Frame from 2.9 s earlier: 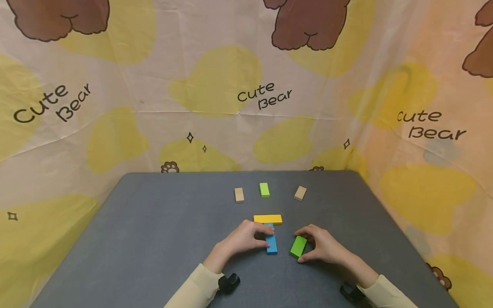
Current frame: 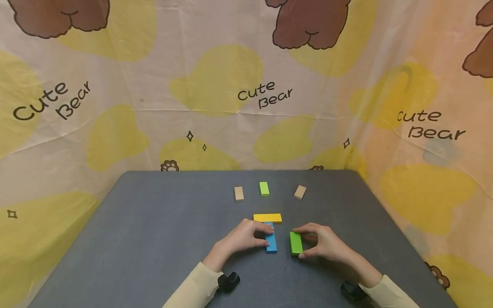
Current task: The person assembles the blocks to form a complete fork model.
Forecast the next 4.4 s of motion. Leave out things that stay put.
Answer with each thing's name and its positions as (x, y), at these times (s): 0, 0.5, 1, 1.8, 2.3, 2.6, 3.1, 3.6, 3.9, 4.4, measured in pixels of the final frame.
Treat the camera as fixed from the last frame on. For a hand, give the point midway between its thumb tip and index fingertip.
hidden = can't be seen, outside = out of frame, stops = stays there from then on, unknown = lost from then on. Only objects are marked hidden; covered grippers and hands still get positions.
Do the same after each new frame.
larger green block: (296, 243) (292, 248) (287, 252) (281, 261) (277, 263) stops
right hand: (293, 245) (288, 249) (284, 254) (278, 261) (274, 264) stops

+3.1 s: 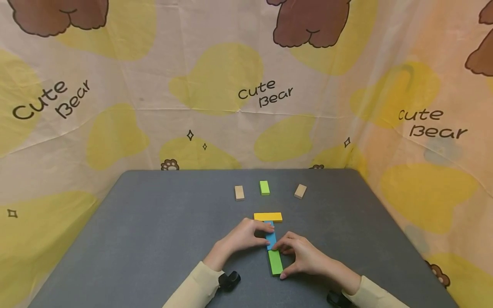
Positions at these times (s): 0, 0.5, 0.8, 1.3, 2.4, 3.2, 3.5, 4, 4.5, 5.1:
right hand: (273, 265) (273, 266) (273, 266) (273, 266) (273, 266) (273, 266) (274, 266) (279, 246) (291, 213) (299, 195)

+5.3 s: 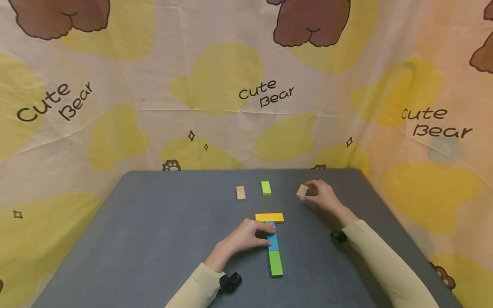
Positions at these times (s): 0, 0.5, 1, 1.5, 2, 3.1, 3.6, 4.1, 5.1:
plain wooden block: (302, 191) (302, 191) (302, 192) (302, 191) (300, 191) (289, 194) (286, 197) (283, 200) (281, 205)
right hand: (301, 192) (301, 191) (301, 192) (301, 192) (299, 191) (288, 195) (285, 197) (282, 201) (280, 206)

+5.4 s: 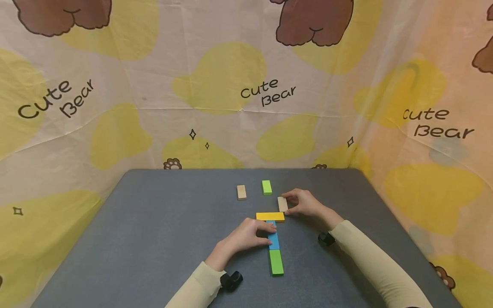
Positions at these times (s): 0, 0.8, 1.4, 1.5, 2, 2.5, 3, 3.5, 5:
right hand: (281, 206) (281, 206) (280, 206) (280, 206) (280, 206) (280, 206) (281, 206) (280, 207) (282, 188)

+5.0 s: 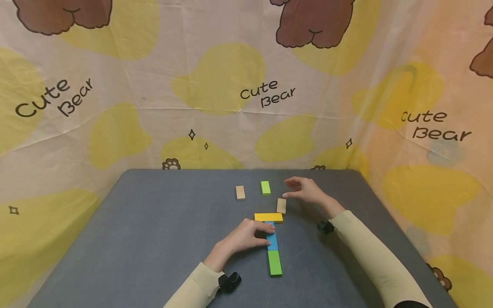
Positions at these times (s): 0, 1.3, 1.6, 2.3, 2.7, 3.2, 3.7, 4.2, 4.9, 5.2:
right hand: (281, 189) (264, 186) (263, 187) (263, 188) (263, 188) (264, 187) (264, 187) (265, 191) (263, 196) (263, 197)

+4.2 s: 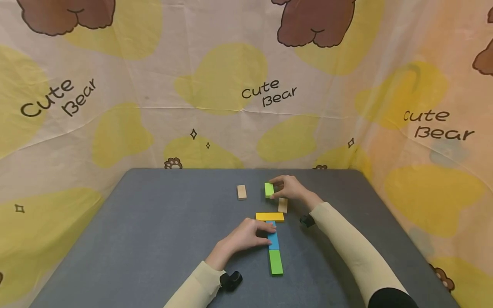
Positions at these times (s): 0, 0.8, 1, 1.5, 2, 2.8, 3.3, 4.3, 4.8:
small lime green block: (269, 190) (267, 194) (266, 196) (268, 200) (269, 203) stops
right hand: (267, 190) (264, 195) (264, 197) (265, 200) stops

